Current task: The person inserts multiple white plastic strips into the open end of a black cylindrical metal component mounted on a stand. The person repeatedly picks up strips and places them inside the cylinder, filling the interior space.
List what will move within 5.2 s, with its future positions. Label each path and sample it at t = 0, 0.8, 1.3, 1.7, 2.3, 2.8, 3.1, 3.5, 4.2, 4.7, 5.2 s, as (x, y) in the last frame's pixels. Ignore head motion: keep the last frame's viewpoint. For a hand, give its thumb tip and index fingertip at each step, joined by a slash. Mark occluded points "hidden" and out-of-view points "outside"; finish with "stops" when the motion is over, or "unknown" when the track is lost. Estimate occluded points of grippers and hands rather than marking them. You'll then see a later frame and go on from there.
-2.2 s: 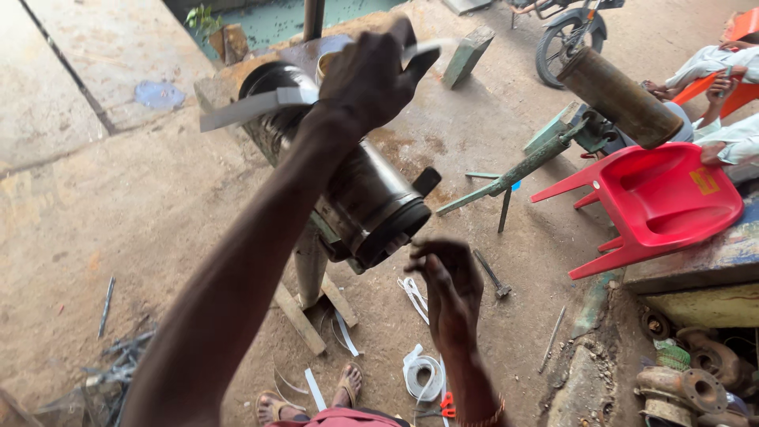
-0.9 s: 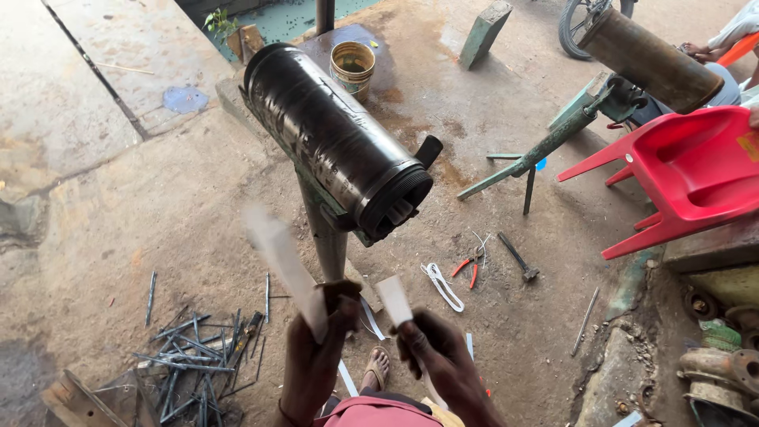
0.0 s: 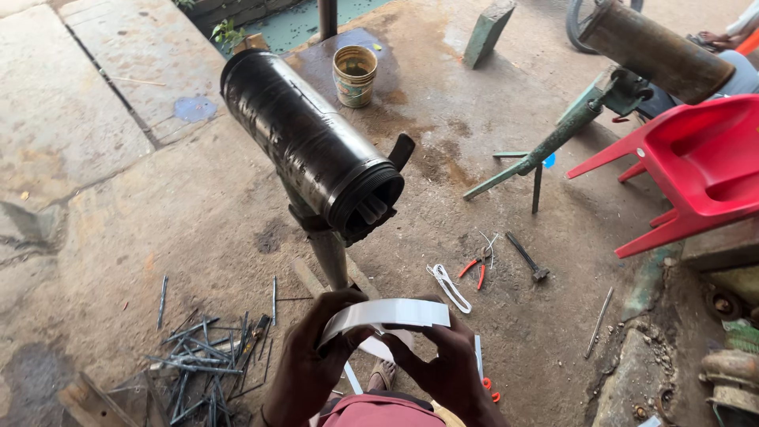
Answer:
bunch of white plastic strips: (374, 313) (408, 344) (405, 317) (343, 217) (271, 102) stops
white plastic strip: (379, 348) (450, 354) (496, 359) (415, 228) (414, 311) (431, 321) (415, 314) (393, 305) (385, 247) (375, 228) (377, 229)
left hand: (366, 332)/(363, 299) (385, 336)/(396, 323) (375, 297)/(391, 284) outside/(345, 1) (347, 73)/(338, 50) (349, 71)/(339, 49) (347, 72)/(337, 47) (346, 69)/(337, 44) (351, 72)/(336, 47) stops
right hand: (385, 342)/(390, 318) (416, 378)/(408, 342) (457, 359)/(445, 325) (429, 263)/(412, 229) (376, 231)/(364, 215) (364, 232)/(357, 220) (359, 231)/(357, 201) (356, 228)/(350, 209) (368, 249)/(362, 226) (377, 252)/(380, 225) (389, 264)/(402, 258)

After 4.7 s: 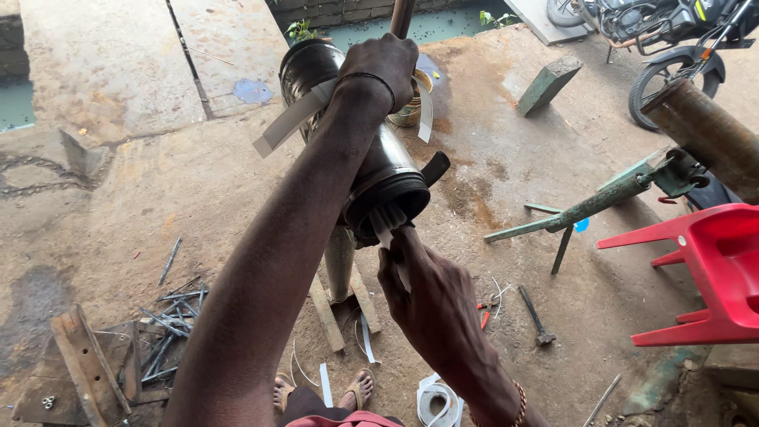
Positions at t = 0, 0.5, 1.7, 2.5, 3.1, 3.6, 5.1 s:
white plastic strip: (388, 241) (390, 243) (389, 239) (384, 231) (383, 227) stops
right hand: (383, 265)/(393, 239) (392, 281)/(406, 278) (393, 280)/(411, 283) (383, 262)/(396, 265) (381, 251)/(396, 253) (378, 247)/(387, 240) (385, 242)/(407, 219)

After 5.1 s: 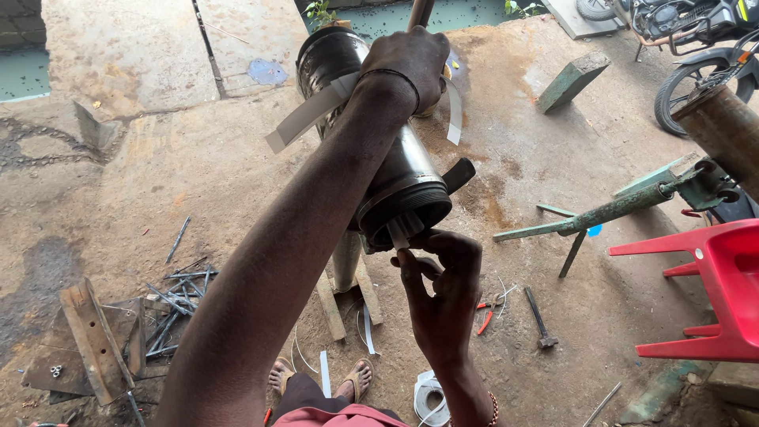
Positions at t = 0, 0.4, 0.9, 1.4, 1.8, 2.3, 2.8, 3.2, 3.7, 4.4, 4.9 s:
bunch of white plastic strips: (334, 95) (333, 94) (331, 93) (331, 148) (313, 338) (375, 328) (387, 340) (382, 380) (405, 333) (342, 336) (377, 344)
white plastic strip: hidden hidden hidden hidden hidden hidden (421, 319) (523, 365) (444, 390) (463, 367) (449, 408)
left hand: (432, 88)/(424, 56) (429, 87)/(424, 52) (433, 84)/(423, 58) (304, 60)/(322, 54) (315, 334)/(345, 342) (373, 355)/(389, 365) (392, 370)/(406, 372) (378, 406)/(386, 390) (435, 364)/(434, 341) (368, 333)/(373, 331) (434, 381)/(428, 362)
right hand: (403, 257)/(428, 235) (399, 253)/(425, 236) (395, 244)/(414, 238) (448, 331)/(449, 324) (432, 364)/(432, 356) (370, 334)/(371, 330) (424, 327)/(419, 322) (563, 335)/(551, 330) (449, 367)/(439, 357) (472, 370)/(456, 351) (456, 380)/(452, 356)

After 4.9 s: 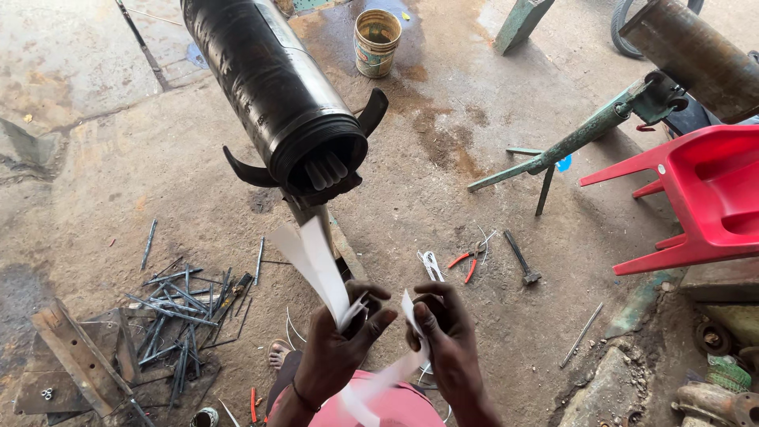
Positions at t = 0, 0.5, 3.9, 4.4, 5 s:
bunch of white plastic strips: (332, 291) (386, 307) outside (225, 70) (233, 70)
white plastic strip: (415, 338) (425, 309) hidden (325, 188) (339, 288)
left hand: (392, 315)/(386, 299) (377, 323)/(387, 303) (329, 17)/outside outside outside
right hand: (418, 311)/(413, 291) (403, 333)/(405, 320) (361, 235)/(348, 216) (340, 212)/(327, 180) (317, 190)/(307, 169)

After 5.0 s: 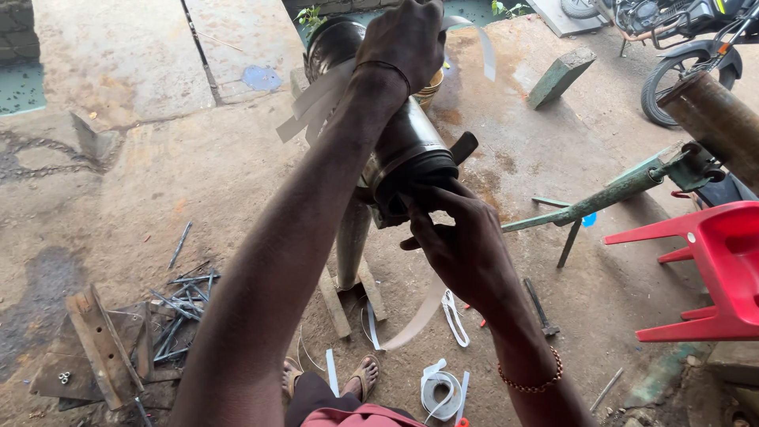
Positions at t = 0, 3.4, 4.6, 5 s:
white plastic strip: (421, 314) (448, 309) (411, 216) (409, 215)
right hand: (410, 212)/(400, 191) (408, 215)/(416, 197) (410, 240)/(421, 223) (405, 232)/(420, 226)

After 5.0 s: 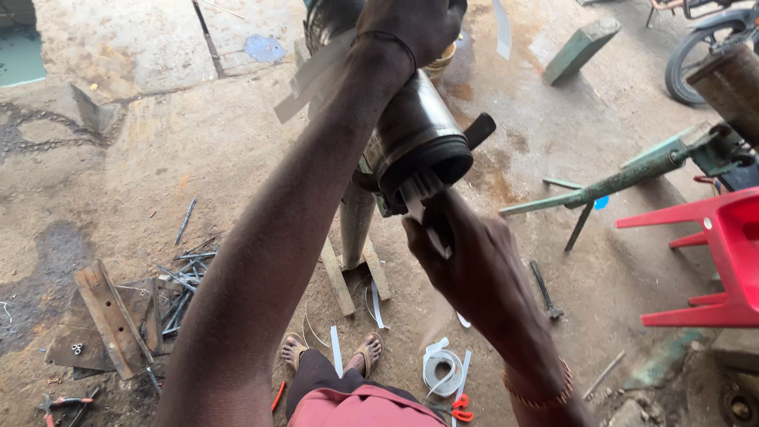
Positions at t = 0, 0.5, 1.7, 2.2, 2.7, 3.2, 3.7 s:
white plastic strip: (415, 206) (405, 205) (408, 206) (408, 204) (406, 198) (404, 198) (399, 200)
right hand: (411, 225)/(427, 219) (412, 235)/(423, 225) (412, 240)/(428, 240) (414, 231)/(417, 216) (413, 216)/(417, 198) (414, 214)/(422, 202) (410, 215)/(428, 203)

